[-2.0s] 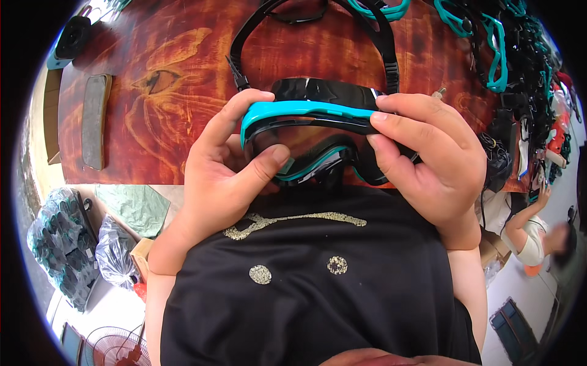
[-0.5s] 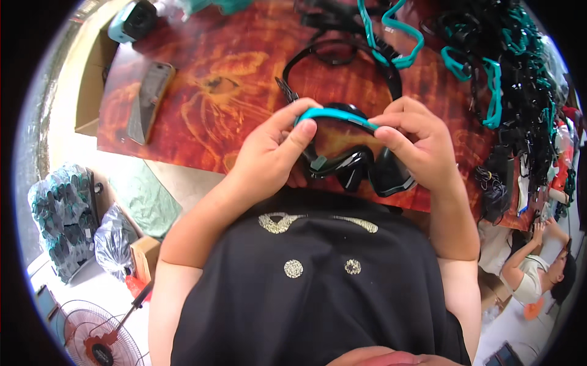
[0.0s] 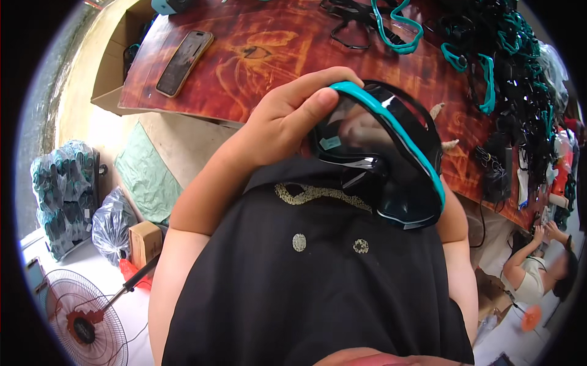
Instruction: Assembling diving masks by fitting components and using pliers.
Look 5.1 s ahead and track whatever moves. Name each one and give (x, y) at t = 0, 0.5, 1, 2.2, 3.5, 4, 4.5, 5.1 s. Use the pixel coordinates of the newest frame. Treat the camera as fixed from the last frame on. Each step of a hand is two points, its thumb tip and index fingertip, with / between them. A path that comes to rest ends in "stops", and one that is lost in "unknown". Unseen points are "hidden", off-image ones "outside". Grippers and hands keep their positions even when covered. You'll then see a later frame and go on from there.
black and teal diving mask: (381, 154) (383, 174) (385, 173) (352, 131) (322, 127) (350, 137) (357, 139) (309, 123)
pliers with wrapped handles: (440, 126) (440, 126) (440, 126) (440, 126) (442, 138) (410, 124) (419, 130) (433, 118)
left hand: (333, 91)/(355, 78) (339, 109)/(356, 102) (342, 112)/(357, 101) (323, 123)/(327, 99) (302, 76)/(309, 70) (364, 90)/(361, 76) (382, 110)/(375, 94) (280, 102)/(277, 73)
right hand: (348, 143)/(324, 127) (345, 157)/(329, 145) (346, 155)/(331, 153) (371, 147)/(374, 124) (453, 158)/(444, 148) (437, 171)/(435, 156) (437, 171)/(435, 155) (418, 129)/(436, 119)

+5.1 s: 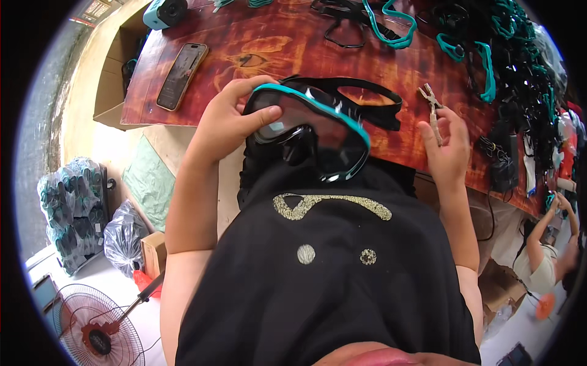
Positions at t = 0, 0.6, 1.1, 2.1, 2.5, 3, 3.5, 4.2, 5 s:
black and teal diving mask: (310, 126) (345, 121) (346, 103) (346, 153) (345, 151) (339, 144) (335, 134) (334, 146) (320, 121)
left hand: (279, 107)/(274, 79) (347, 115)/(355, 81) (361, 80)/(344, 37) (339, 150)/(364, 121) (342, 145)/(365, 119) (338, 129)/(359, 104) (334, 105)/(346, 83) (339, 127)/(353, 101) (328, 86)/(326, 61)
right hand: (420, 124)/(437, 111) (357, 131)/(366, 97) (383, 107)/(390, 79) (366, 155)/(376, 134) (365, 149)/(374, 137) (364, 137)/(370, 118) (359, 109)/(358, 103) (354, 129)/(366, 115) (340, 140)/(341, 118)

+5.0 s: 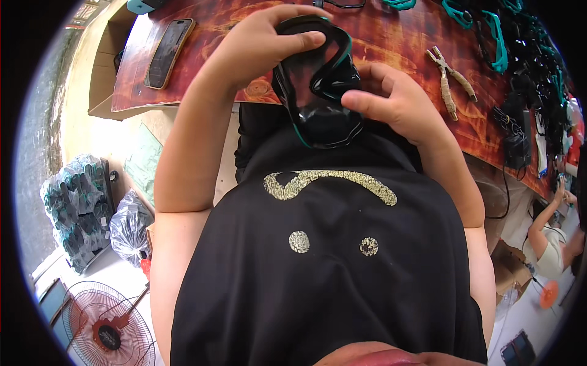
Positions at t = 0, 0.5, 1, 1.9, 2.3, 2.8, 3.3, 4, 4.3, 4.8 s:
black and teal diving mask: (317, 82) (333, 67) (321, 71) (323, 84) (325, 112) (317, 122) (311, 125) (323, 122) (321, 118) (324, 117)
left hand: (323, 43)/(320, 19) outside outside (300, 39)/(306, 1) (329, 130)/(332, 69) (328, 132)/(331, 83) (299, 125)/(319, 81) (313, 130)/(339, 95) (313, 119)/(335, 84) (333, 93)/(327, 66)
right hand: (341, 101)/(342, 80) (468, 97)/(390, 28) (404, 123)/(397, 82) (423, 67)/(408, 29) (364, 147)/(366, 93) (361, 142)/(360, 104) (350, 141)/(352, 103) (363, 140)/(384, 118) (354, 128)/(379, 109) (342, 116)/(368, 103)

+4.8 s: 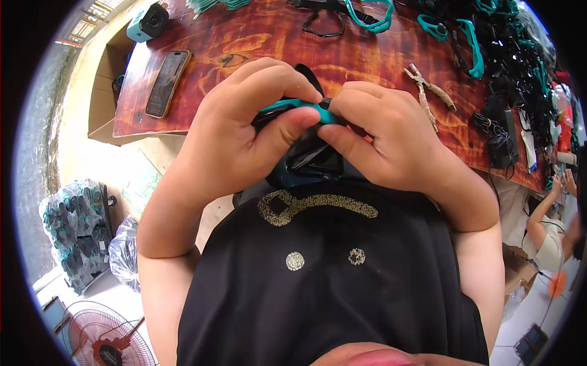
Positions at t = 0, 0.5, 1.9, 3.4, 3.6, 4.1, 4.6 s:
black and teal diving mask: (307, 142) (292, 127) (320, 150) (351, 126) (349, 125) (348, 123) (350, 129)
pliers with wrapped handles: (427, 93) (427, 93) (397, 142) (423, 55) stops
left hand: (312, 121)/(307, 98) (298, 79)/(297, 70) (346, 122)/(352, 112) (300, 140)/(291, 108) (348, 112)/(344, 69) (350, 113)/(339, 73) (359, 131)/(352, 86)
right hand: (323, 140)/(345, 127) (399, 109)/(428, 90) (428, 164)/(403, 118) (394, 96)/(370, 55) (386, 93)/(365, 53) (359, 103)/(375, 95) (360, 115)/(373, 105)

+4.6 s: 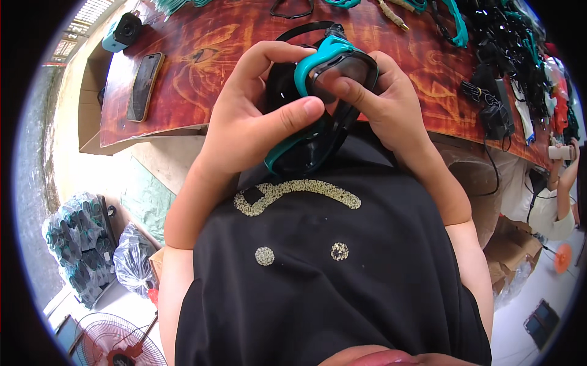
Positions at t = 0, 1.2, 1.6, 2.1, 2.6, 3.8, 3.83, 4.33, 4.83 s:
black and teal diving mask: (316, 105) (298, 106) (299, 90) (305, 83) (311, 82) (318, 80) (319, 78) (320, 82) (285, 86)
pliers with wrapped handles: (394, 13) (394, 13) (394, 13) (394, 13) (389, 1) (367, 50) (367, 49) (366, 57) (394, 34)
left hand: (322, 105)/(311, 59) (291, 98)/(300, 84) (294, 93)/(303, 75) (298, 75)/(301, 63) (305, 73)/(308, 65) (313, 65)/(310, 60) (313, 64)/(310, 59) (308, 73)/(310, 67) (302, 54)/(308, 50)
right hand: (327, 89)/(344, 79) (322, 101)/(319, 80) (322, 95)/(323, 82) (321, 86)/(320, 75) (387, 27)/(398, 12) (411, 90)/(384, 69) (409, 89)/(380, 66) (411, 90)/(367, 59) (399, 51)/(400, 26)

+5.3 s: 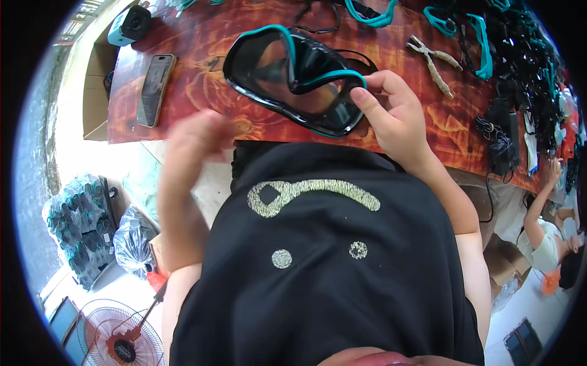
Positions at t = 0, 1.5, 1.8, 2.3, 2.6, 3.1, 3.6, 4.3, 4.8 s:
black and teal diving mask: (298, 81) (323, 85) (286, 88) (298, 93) (303, 96) (303, 99) (303, 98) (304, 99) (295, 96)
pliers with wrapped handles: (435, 62) (435, 62) (434, 60) (369, 114) (349, 113) (342, 108) (352, 111) (351, 105) (358, 110)
left hand: (205, 110)/(226, 126) (328, 107)/(315, 89) (285, 71)/(294, 81) (300, 77)/(303, 89) (307, 78)/(309, 89) (316, 96)/(310, 97) (315, 92)/(310, 94) (317, 97)/(310, 98) (304, 90)/(296, 89)
right hand: (353, 91)/(355, 88) (341, 88)/(350, 74) (415, 81)/(436, 64) (383, 139)/(371, 133) (354, 134)/(351, 135) (350, 128)/(343, 127) (351, 123)/(343, 130) (357, 138)/(348, 135) (370, 145)/(352, 130)

